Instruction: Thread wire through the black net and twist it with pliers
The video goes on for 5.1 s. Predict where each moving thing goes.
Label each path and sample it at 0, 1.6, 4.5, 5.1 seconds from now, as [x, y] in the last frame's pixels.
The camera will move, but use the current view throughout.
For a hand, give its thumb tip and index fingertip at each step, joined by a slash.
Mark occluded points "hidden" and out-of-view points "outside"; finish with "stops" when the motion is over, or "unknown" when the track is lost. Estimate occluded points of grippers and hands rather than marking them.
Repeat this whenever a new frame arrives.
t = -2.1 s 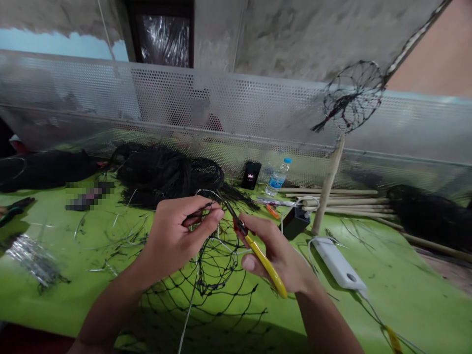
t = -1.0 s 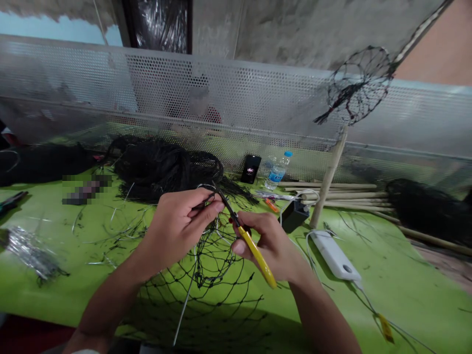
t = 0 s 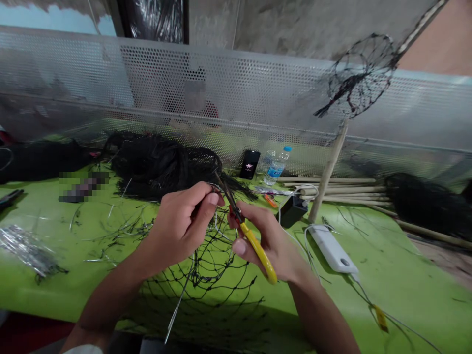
yellow-handled scissors: [245, 229] [340, 242] stops
wire hoop with black net: [209, 241] [209, 237] [206, 220] [205, 223]
left hand: [215, 196]/[213, 212] [212, 194]/[218, 205] [210, 243]/[200, 246] [207, 240]/[203, 242]
right hand: [224, 240]/[237, 233] [357, 194]/[364, 198] unknown

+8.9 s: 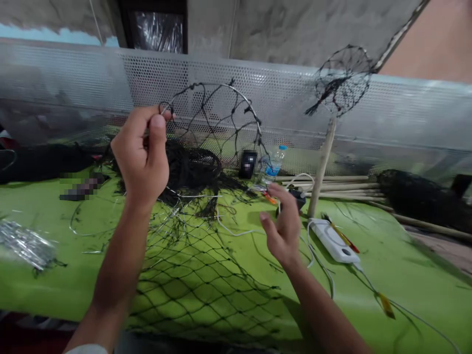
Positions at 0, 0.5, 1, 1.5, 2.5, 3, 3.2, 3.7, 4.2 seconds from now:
wire hoop with black net: hidden [223, 151] [230, 168] [227, 174] [237, 164] [224, 179] [220, 182] [215, 187] [212, 193]
right hand: [262, 213]/[266, 196] [242, 212]/[249, 212] [241, 209]/[238, 223] [244, 206]/[246, 225] [258, 205]/[264, 225] [246, 210]/[247, 228] [241, 212]/[244, 228] [235, 214]/[237, 227] [233, 216]/[239, 230]

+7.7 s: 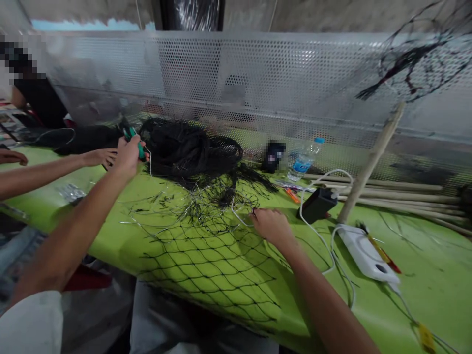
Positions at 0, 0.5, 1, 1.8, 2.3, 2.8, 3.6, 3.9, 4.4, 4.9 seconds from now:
wire hoop with black net: [225, 197] [225, 195] [223, 198] [216, 201] [216, 201] [216, 201] [223, 205] [224, 205] [234, 193] [238, 189]
green and black pliers: [135, 142] [123, 120] [166, 143] [271, 197] [254, 204] [255, 202] [264, 211] [265, 212] [281, 199] [279, 192]
left hand: [146, 131]/[148, 131] [130, 140]/[109, 99] unknown
right hand: [251, 222]/[256, 217] [252, 223]/[256, 217] [254, 220]/[260, 220] [264, 203]/[257, 196] [246, 216]/[239, 209] [248, 217]/[239, 207] [254, 210]/[257, 215] [253, 211]/[253, 213] [267, 196]/[263, 196] [266, 188]/[260, 188]

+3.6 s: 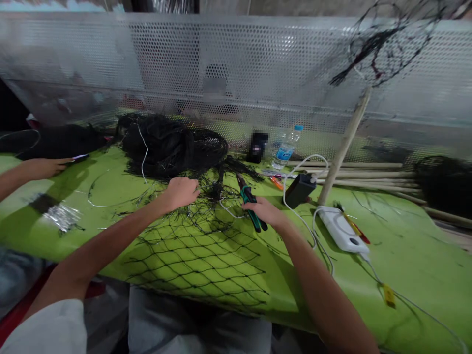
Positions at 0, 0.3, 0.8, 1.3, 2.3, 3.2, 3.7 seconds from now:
wire hoop with black net: [209, 200] [210, 199] [218, 186] [219, 182] [219, 182] [216, 184] [209, 189]
green and black pliers: [249, 201] [250, 202] [263, 188] [262, 181] [266, 187] [269, 189] [285, 185]
left hand: [198, 193]/[196, 185] [199, 190]/[196, 184] [208, 162]/[208, 161] [197, 196]/[181, 166] unknown
right hand: [241, 201]/[244, 205] [240, 202]/[240, 204] [251, 186]/[248, 186] [250, 179]/[245, 179] [255, 182]/[250, 182] [259, 194]/[257, 190] [278, 206]/[265, 190]

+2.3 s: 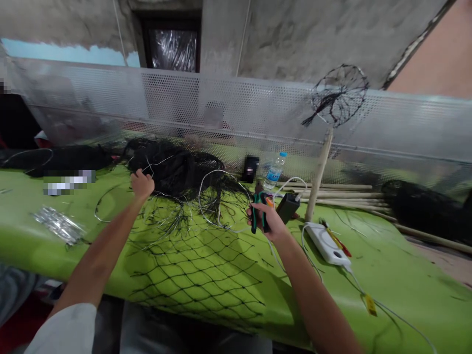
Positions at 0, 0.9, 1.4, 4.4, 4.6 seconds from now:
wire hoop with black net: [225, 200] [217, 201] [211, 204] [195, 205] [194, 205]
green and black pliers: [259, 205] [261, 206] [273, 202] hidden [224, 247]
right hand: [250, 200]/[245, 200] [252, 210]/[251, 206] [268, 219]/[258, 206] unknown

